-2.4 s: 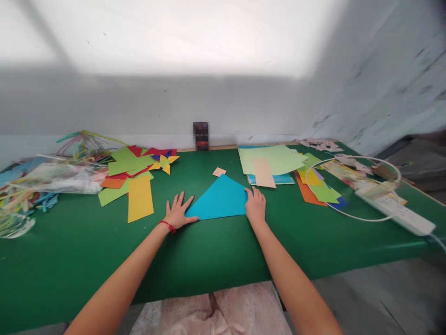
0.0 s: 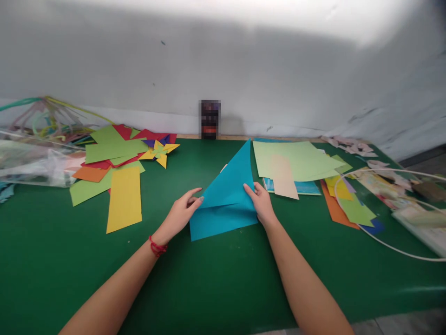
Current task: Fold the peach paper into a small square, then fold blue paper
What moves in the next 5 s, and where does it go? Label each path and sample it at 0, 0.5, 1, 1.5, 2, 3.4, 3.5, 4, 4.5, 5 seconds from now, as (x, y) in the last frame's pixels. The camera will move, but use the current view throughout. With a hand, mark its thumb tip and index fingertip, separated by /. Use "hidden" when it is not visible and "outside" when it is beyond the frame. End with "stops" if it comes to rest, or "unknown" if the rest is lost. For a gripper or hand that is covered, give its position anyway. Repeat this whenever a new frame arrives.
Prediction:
blue paper sheet: (226, 198) (219, 219) (217, 245) (215, 261) (214, 271) (216, 237) (215, 234) (229, 211) (217, 229) (213, 230)
left hand: (202, 199)/(203, 189) (197, 205)/(202, 201) (201, 208)/(206, 207) (207, 217)/(210, 219) (212, 221)/(217, 222) (204, 207)/(207, 214) (203, 206)/(206, 213) (191, 202)/(195, 199) (203, 212)/(208, 212) (196, 205)/(203, 211)
right hand: (247, 186)/(245, 187) (239, 193)/(235, 191) (234, 195)/(229, 198) (232, 194)/(229, 196) (223, 202)/(221, 205) (234, 194)/(233, 199) (231, 199)/(231, 205) (247, 186)/(243, 187) (234, 194)/(230, 201) (232, 201)/(229, 203)

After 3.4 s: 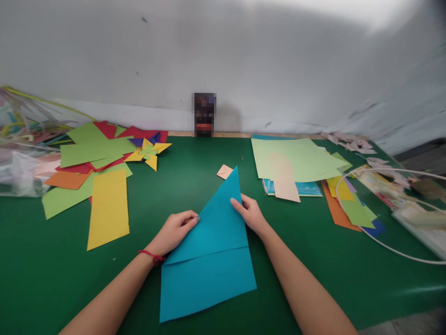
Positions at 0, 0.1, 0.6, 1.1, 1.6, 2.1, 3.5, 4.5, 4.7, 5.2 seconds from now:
blue paper sheet: (213, 251) (212, 248) (226, 219) (214, 242) (209, 243) (204, 270) (224, 249) (220, 218) (220, 217) (214, 216)
left hand: (199, 217)/(202, 224) (198, 216)/(201, 222) (183, 211)/(188, 207) (197, 224)/(204, 222) (190, 215)/(198, 220) (201, 229)/(206, 236) (196, 233)/(196, 242) (178, 205)/(180, 190) (186, 214)/(184, 190) (180, 216)/(189, 202)
right hand: (233, 202)/(231, 206) (229, 207)/(229, 213) (246, 191)/(241, 191) (232, 201)/(228, 208) (230, 209)/(227, 211) (233, 205)/(236, 214) (253, 191)/(256, 202) (246, 195)/(241, 189) (247, 194)/(242, 189) (248, 199)/(239, 186)

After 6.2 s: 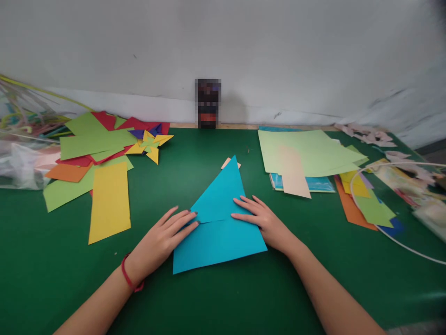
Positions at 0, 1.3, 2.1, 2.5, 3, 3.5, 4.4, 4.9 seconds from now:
blue paper sheet: (220, 223) (218, 220) (218, 212) (219, 215) (220, 214) (220, 201) stops
left hand: (183, 234)/(200, 223) (175, 228)/(183, 219) (176, 226)/(182, 221) (174, 227)/(181, 220) (175, 228)/(182, 221) (180, 223)/(178, 225) (183, 218)/(176, 225) (182, 216)/(177, 220)
right hand: (244, 227)/(232, 215) (249, 226)/(241, 218) (252, 222)/(245, 220) (254, 220)/(246, 217) (255, 220)/(247, 218) (251, 217)/(253, 221) (247, 211)/(251, 218) (247, 209)/(252, 217)

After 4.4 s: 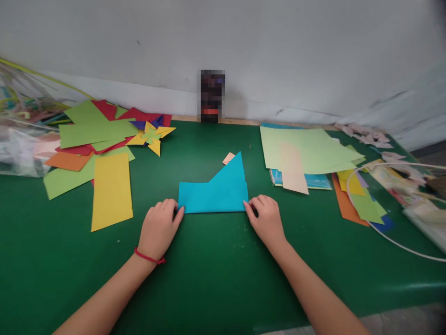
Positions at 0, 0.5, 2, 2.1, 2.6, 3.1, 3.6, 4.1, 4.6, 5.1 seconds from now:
right hand: (247, 204)/(251, 211) (247, 202)/(251, 210) (247, 200)/(249, 207) (247, 201)/(249, 208) (221, 185)/(220, 172) (220, 187)/(215, 175) (220, 187)/(214, 178) (221, 190)/(214, 179) (223, 189)/(217, 178) (243, 186)/(246, 175)

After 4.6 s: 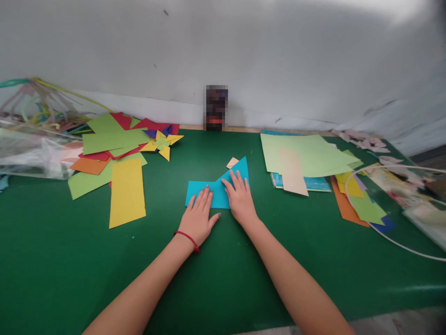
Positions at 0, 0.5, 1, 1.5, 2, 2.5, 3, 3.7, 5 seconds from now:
blue paper sheet: (220, 190) (223, 190) (221, 185) (219, 190) (223, 197) (214, 239) (212, 214) (215, 202) (210, 204)
left hand: (219, 214)/(213, 193) (202, 200)/(186, 185) (192, 192)/(188, 198) (225, 229)/(226, 224) (206, 214)/(216, 207) (205, 209)/(210, 206) (200, 194)/(200, 198) (203, 194)/(195, 195) (234, 228)/(240, 208)
right hand: (228, 190)/(222, 181) (246, 188)/(249, 177) (260, 186)/(260, 180) (234, 197)/(233, 184) (243, 195)/(240, 181) (242, 209)/(230, 199) (248, 198)/(246, 198) (251, 187)/(246, 186) (247, 190)/(242, 185)

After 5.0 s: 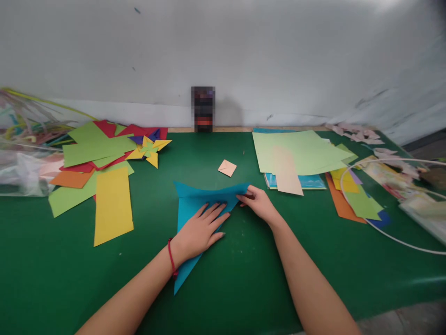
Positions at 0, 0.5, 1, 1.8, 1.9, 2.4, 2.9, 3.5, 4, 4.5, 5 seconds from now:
blue paper sheet: (201, 212) (199, 215) (200, 219) (202, 219) (202, 218) (201, 221) (204, 218) (208, 218) (203, 221) stops
left hand: (226, 237)/(233, 215) (216, 224)/(218, 204) (195, 221)/(187, 203) (195, 222)/(188, 213) (195, 222)/(187, 216) (179, 199)/(177, 183) (234, 214)/(228, 195) (212, 215)/(208, 195) unknown
right hand: (238, 195)/(234, 189) (243, 194)/(236, 193) (244, 196)/(236, 195) (230, 194)/(235, 193) (231, 194)/(234, 191) (230, 194)/(233, 190) (232, 192)/(235, 192) (231, 193)/(235, 194) (231, 191)/(235, 192) (240, 190)/(242, 192) (249, 191)/(247, 191)

